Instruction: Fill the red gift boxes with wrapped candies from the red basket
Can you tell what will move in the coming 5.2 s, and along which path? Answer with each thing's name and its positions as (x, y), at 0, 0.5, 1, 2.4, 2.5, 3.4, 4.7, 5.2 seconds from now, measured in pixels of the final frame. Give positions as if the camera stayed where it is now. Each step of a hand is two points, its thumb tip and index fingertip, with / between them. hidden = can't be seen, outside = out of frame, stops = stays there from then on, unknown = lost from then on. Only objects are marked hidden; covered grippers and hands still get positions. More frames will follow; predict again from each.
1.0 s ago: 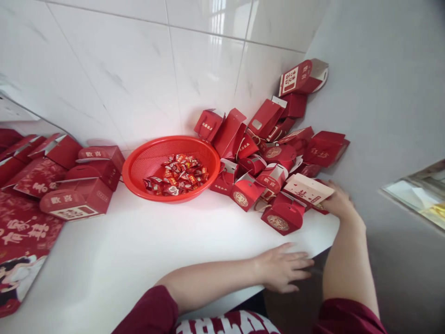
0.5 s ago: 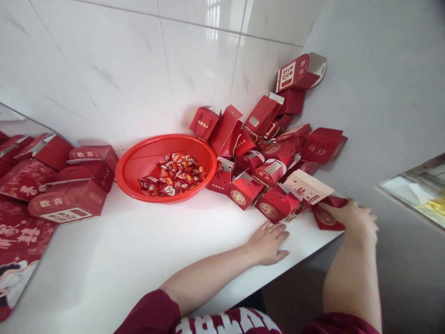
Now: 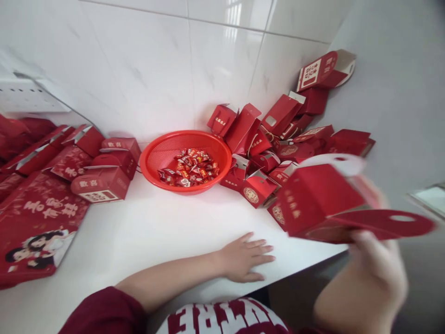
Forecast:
small red gift box with gold emblem and rounded flaps: (268, 227) (174, 236) (167, 233) (188, 228) (191, 223) stops
left hand: (266, 281)/(277, 258) (143, 230)/(154, 227) (162, 236)/(171, 219) (190, 245)/(178, 204) (193, 241)/(182, 201) (193, 241)/(202, 218) (190, 246)/(183, 205) (194, 243)/(181, 201)

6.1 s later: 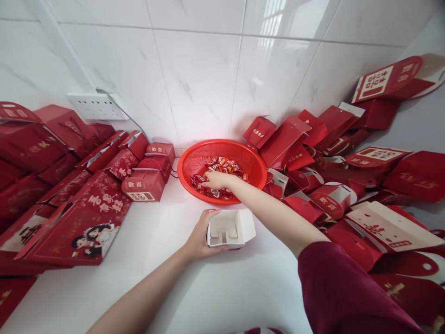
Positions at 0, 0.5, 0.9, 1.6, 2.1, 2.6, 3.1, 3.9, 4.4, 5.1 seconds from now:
dark red candy packet with pale emblem: hidden hidden hidden (226, 177) (219, 238) stops
small red wrapped candy: hidden hidden hidden hidden hidden hidden hidden (212, 181) (222, 171) (235, 246)
left hand: (227, 249)/(221, 211) (227, 251)/(221, 212) (226, 249)/(221, 211) (228, 249)/(221, 211) (228, 250)/(220, 211) (226, 260)/(220, 211) (207, 167)/(205, 159) (214, 186)/(218, 185) (225, 175)/(225, 171) (206, 155)/(207, 153)
right hand: (202, 186)/(205, 182) (192, 194)/(193, 192) (213, 174)/(209, 170) (230, 178)/(230, 173) (233, 252)/(226, 230) (235, 259)/(234, 213) (238, 258)/(234, 215) stops

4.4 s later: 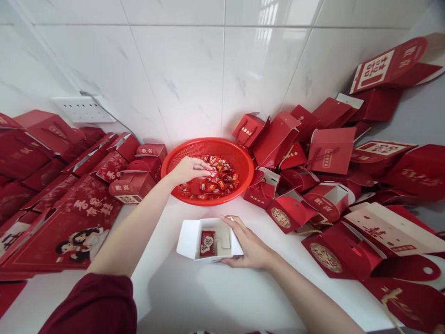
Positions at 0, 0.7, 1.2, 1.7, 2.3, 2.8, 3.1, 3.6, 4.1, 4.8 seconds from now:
small red gift box with gold emblem and rounded flaps: (212, 239) (212, 242) (212, 238) (212, 239) (211, 241) (212, 246) (213, 254) (212, 248) (204, 261) (181, 252)
small red wrapped candy: (211, 173) (223, 250) (223, 250) (223, 250) (223, 250) hidden hidden hidden hidden hidden
orange-red wrapped candy: hidden hidden hidden hidden (214, 183) (215, 250) hidden hidden hidden hidden
left hand: (211, 177)/(214, 172) (195, 157)/(197, 154) (196, 177)/(205, 168) unknown
right hand: (225, 265)/(222, 218) (225, 266)/(222, 218) (225, 265)/(221, 218) (225, 265)/(222, 219) (224, 264)/(221, 219) (232, 262)/(237, 207) (233, 291)/(226, 221) (223, 246)/(228, 218) (217, 258)/(217, 245) (222, 252)/(217, 244)

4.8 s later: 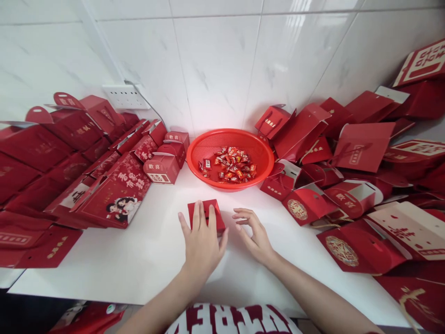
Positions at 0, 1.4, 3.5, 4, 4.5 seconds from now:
small red gift box with gold emblem and rounded flaps: (206, 218) (154, 189) (149, 186) stops
pinkish-red gift box with cord handles: (362, 148) (362, 148) (360, 141) (368, 138) (275, 198)
left hand: (224, 229)/(213, 207) (161, 191)/(160, 175) unknown
right hand: (239, 226)/(234, 219) (239, 221)/(235, 218) (379, 125)/(389, 110) (394, 103)/(406, 113) (325, 201)/(321, 194)

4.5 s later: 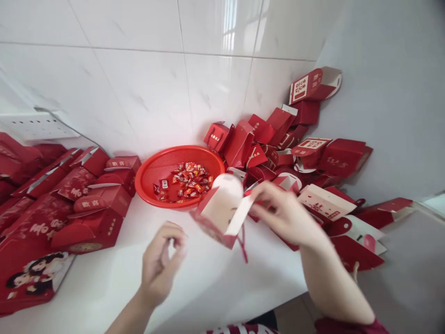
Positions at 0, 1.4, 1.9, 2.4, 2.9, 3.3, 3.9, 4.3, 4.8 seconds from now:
pinkish-red gift box with cord handles: (222, 212) (201, 237) (204, 243) (199, 252) (190, 244) (191, 247) (192, 244) (194, 254) (196, 257)
left hand: (183, 248)/(185, 245) (181, 228)/(192, 217) (184, 233)/(194, 221) (178, 242)/(180, 228) (200, 252)/(196, 245) (171, 255)/(173, 250) (174, 246)/(173, 259) (181, 256)/(184, 238) (203, 284)/(185, 229)
right hand: (253, 206)/(250, 201) (327, 220)/(347, 218) unknown

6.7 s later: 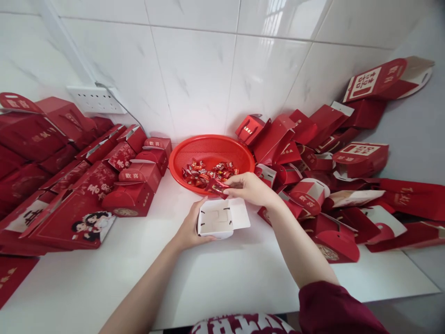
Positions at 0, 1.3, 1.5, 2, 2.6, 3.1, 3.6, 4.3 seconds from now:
red candy packet with gold print: (218, 187) (223, 227) stops
small dark red wrapped candy: hidden hidden hidden hidden (202, 162) (197, 171) (233, 225) hidden
left hand: (216, 239)/(207, 199) (192, 177)/(194, 167) (208, 175)/(208, 165) (210, 184)/(215, 176) (209, 167)/(203, 163) (198, 175)/(194, 182) (203, 160)/(200, 158) (218, 153)/(218, 155)
right hand: (225, 192)/(221, 192) (228, 249)/(231, 198) (228, 250)/(231, 199) (228, 250)/(230, 199) stops

